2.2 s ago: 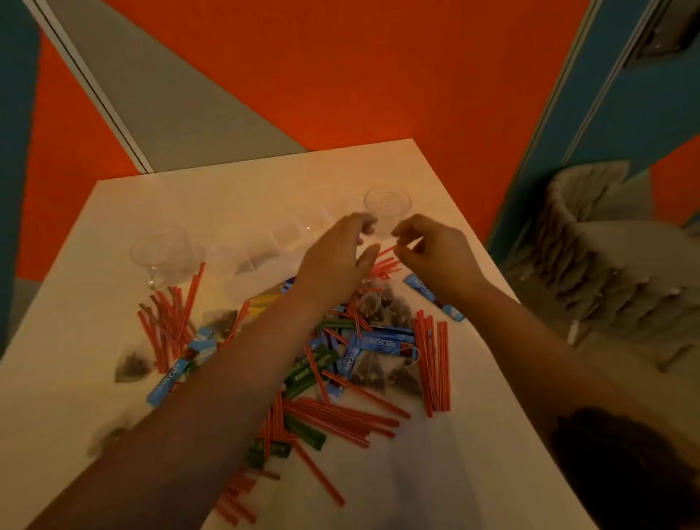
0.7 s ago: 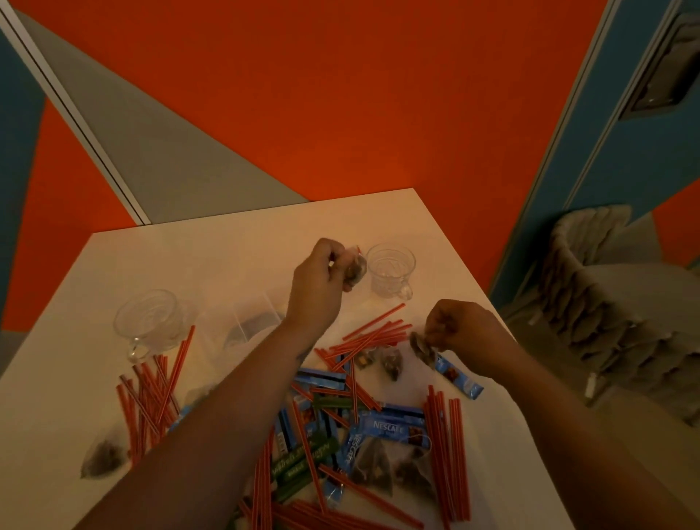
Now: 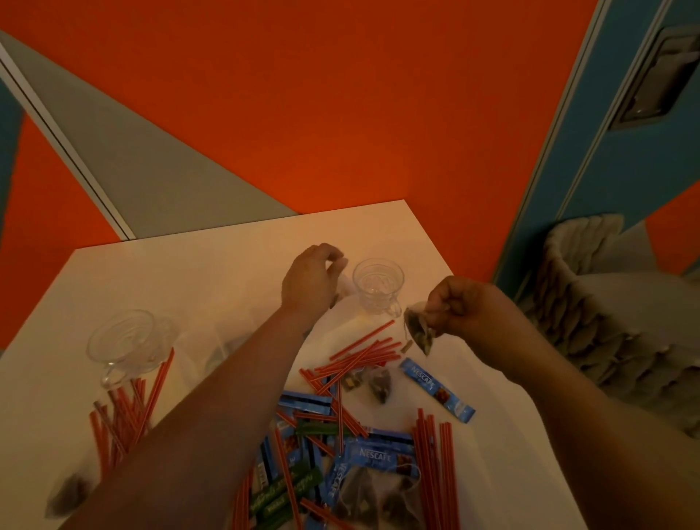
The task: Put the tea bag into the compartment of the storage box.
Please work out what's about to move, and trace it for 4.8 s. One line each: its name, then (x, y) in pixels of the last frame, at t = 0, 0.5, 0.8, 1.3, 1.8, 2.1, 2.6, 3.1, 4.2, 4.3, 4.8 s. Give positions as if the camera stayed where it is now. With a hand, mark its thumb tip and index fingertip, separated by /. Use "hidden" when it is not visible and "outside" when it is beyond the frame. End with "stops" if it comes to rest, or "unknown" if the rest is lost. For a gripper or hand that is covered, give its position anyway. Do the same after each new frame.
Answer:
pyramid tea bag: (418, 328) (375, 275) (332, 261) (334, 288) (332, 294) (332, 294) (332, 294) hidden hidden hidden hidden
pyramid tea bag: (378, 384) (378, 384) (378, 384) (387, 382) (338, 272) (319, 268) (320, 233) (329, 292) stops
pyramid tea bag: (352, 379) (352, 379) (352, 379) (352, 379) (352, 379) (352, 379) (352, 379) (352, 379) (350, 376) (353, 376) (356, 347)
left hand: (339, 257)/(338, 256) (375, 273)/(383, 259) (339, 266)/(340, 262) (330, 292)/(335, 276) (299, 277)/(313, 257) (322, 283)/(311, 247) (323, 268)/(325, 268) (323, 290)/(330, 272) (342, 376)/(348, 333) (344, 374)/(348, 334) (368, 360)/(356, 324)
right hand: (422, 315)/(424, 313) (380, 272)/(384, 258) (365, 371)/(377, 351) (386, 370)/(388, 370) (349, 264)/(338, 263) (328, 256)/(320, 257) (331, 218)/(322, 217) (337, 284)/(339, 282) (351, 370)/(355, 367) (356, 370)/(356, 373) (367, 331)/(359, 337)

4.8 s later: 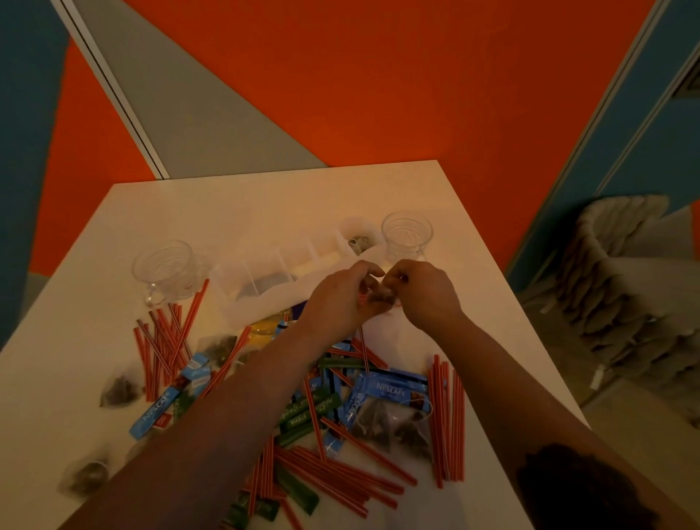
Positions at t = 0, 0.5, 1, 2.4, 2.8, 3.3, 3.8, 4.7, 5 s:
pyramid tea bag: (382, 291) (362, 214) (362, 240) (358, 251) (358, 251) (358, 251) hidden hidden hidden
pyramid tea bag: (372, 423) (372, 423) (372, 423) (372, 423) (375, 426) (369, 344) (352, 233) (351, 182) (363, 177)
pyramid tea bag: (410, 436) (410, 436) (410, 436) (410, 436) (405, 431) (411, 392) (397, 256) (350, 235) (360, 238)
left hand: (392, 303)/(383, 270) (362, 206)/(361, 207) (363, 222)/(363, 221) (402, 449)/(390, 403) (378, 417)/(387, 416) (358, 337)/(366, 338) (340, 220)/(348, 221) (342, 162)/(349, 164) (356, 162)/(361, 162)
right hand: (393, 278)/(385, 283) (393, 221)/(392, 215) (394, 230)/(393, 225) (405, 428)/(403, 419) (400, 427)/(396, 416) (419, 374)/(410, 376) (407, 250)/(403, 250) (350, 231)/(354, 236) (387, 208)/(377, 198)

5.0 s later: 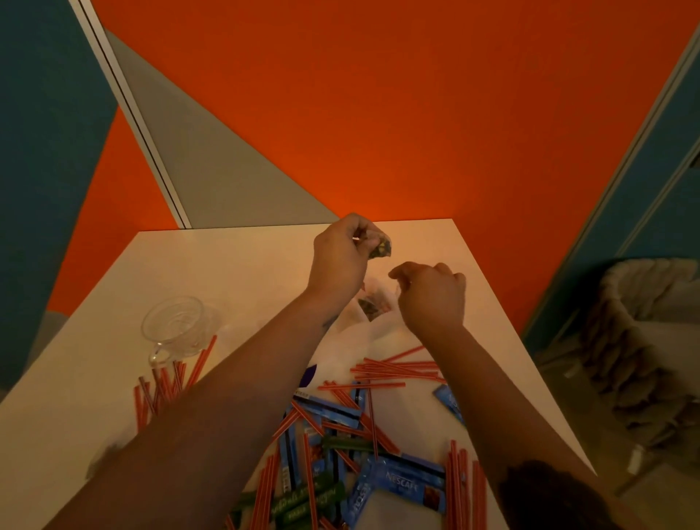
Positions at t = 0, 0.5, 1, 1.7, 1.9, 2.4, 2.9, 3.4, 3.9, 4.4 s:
pyramid tea bag: (378, 245) (375, 298) (381, 304) hidden hidden hidden hidden hidden hidden hidden
pyramid tea bag: (250, 436) (250, 436) (250, 436) (250, 436) (250, 436) (250, 436) (246, 437) (241, 417) (276, 339) (361, 254)
pyramid tea bag: (217, 421) (217, 421) (217, 421) (217, 421) (217, 421) (217, 421) (216, 422) (223, 410) (231, 330) (315, 285)
left hand: (372, 232)/(377, 232) (368, 296)/(370, 293) (366, 302)/(378, 311) (292, 301)/(307, 288) (234, 325)/(248, 308) (140, 395)/(156, 371) (219, 418)/(208, 378) (222, 412)/(214, 387) (234, 335)/(232, 314) (316, 285)/(314, 272)
right hand: (402, 276)/(392, 264) (427, 298)/(415, 289) (430, 305)/(421, 296) (348, 337)/(343, 327) (295, 363)/(294, 354) (229, 443)/(240, 436) (257, 430)/(247, 433) (246, 404)/(241, 406) (288, 332)/(271, 327) (372, 247)/(361, 244)

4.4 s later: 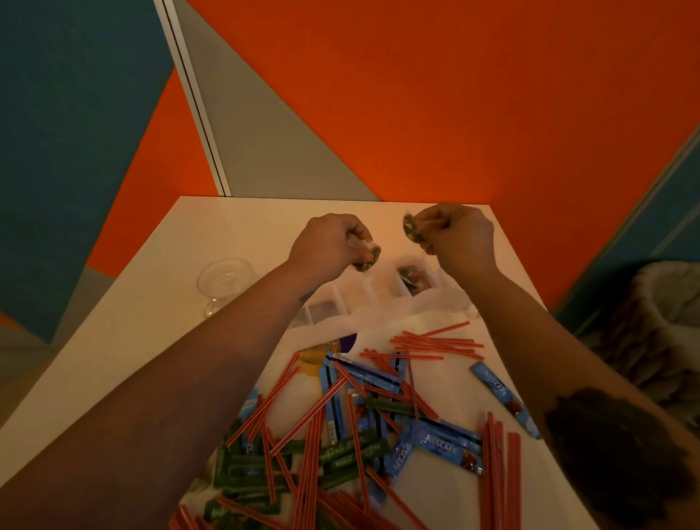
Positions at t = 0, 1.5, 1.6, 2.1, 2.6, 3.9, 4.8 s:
pyramid tea bag: (415, 228) (424, 279) (423, 280) hidden hidden hidden hidden
pyramid tea bag: (366, 256) (416, 271) (414, 273) hidden hidden hidden hidden
pyramid tea bag: (170, 403) (170, 403) (170, 403) (170, 403) (170, 403) (154, 389) (284, 285)
pyramid tea bag: (188, 480) (188, 480) (188, 480) (188, 480) (188, 480) (178, 482) (311, 316)
left hand: (369, 255)/(367, 243) (410, 268)/(412, 261) (408, 270)/(408, 267) (398, 260)/(411, 243) (255, 301)/(264, 281) (151, 393)/(157, 380) (284, 286)/(288, 281)
right hand: (427, 222)/(417, 218) (407, 299)/(409, 276) (406, 302)/(408, 276) (414, 299)/(414, 273) (322, 318)/(324, 284) (194, 483)/(189, 469) (321, 312)/(315, 309)

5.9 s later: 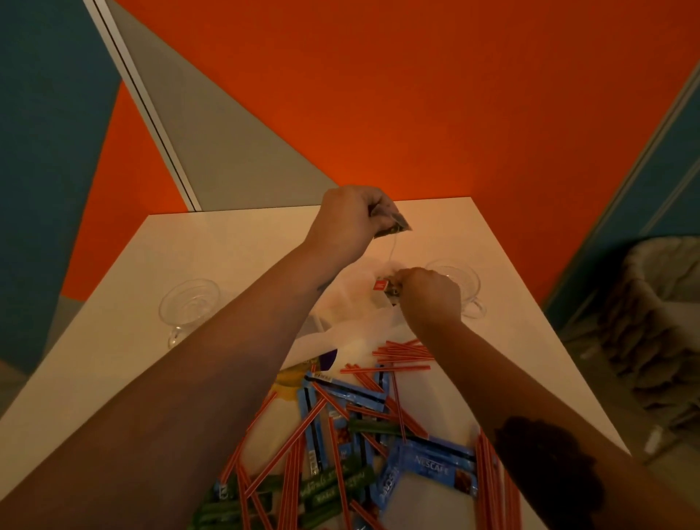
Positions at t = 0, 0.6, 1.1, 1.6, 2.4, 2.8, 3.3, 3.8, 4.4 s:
pyramid tea bag: (394, 224) (396, 284) (401, 292) (397, 287) (399, 286) (401, 287) (398, 286) (393, 291) (393, 291)
left hand: (389, 214)/(393, 215) (389, 277)/(397, 275) (381, 280)/(402, 262) (399, 285)/(375, 289) (390, 264)/(396, 269) (394, 287)/(400, 281) (387, 289)/(390, 287) (370, 268)/(391, 242) (162, 391)/(166, 365)
right hand: (400, 283)/(396, 280) (400, 297)/(395, 297) (426, 321)/(434, 310) (417, 310)/(421, 322) (411, 291)/(404, 288) (392, 303)/(393, 297) (404, 309)/(392, 292) (403, 306)/(403, 270) (289, 364)/(289, 327)

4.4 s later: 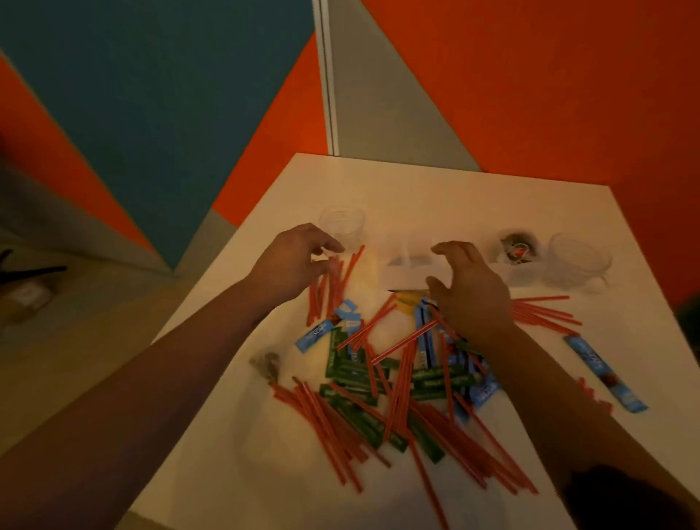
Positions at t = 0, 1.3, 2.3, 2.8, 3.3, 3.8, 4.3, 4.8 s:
pyramid tea bag: (267, 365) (337, 278) (552, 195) (548, 203) (523, 242) stops
left hand: (336, 268)/(339, 252) (336, 288)/(344, 288) (546, 244)/(549, 232) (537, 232)/(529, 227) (507, 236)/(520, 230) (489, 229)/(500, 228) (481, 248)/(475, 242) (497, 229)/(500, 227)
right hand: (429, 275)/(433, 248) (342, 289)/(345, 269) (551, 207)/(554, 200) (553, 210)/(555, 205) (527, 245)/(517, 246) (524, 253)/(517, 252) (527, 259)/(519, 258) (526, 263)/(512, 249)

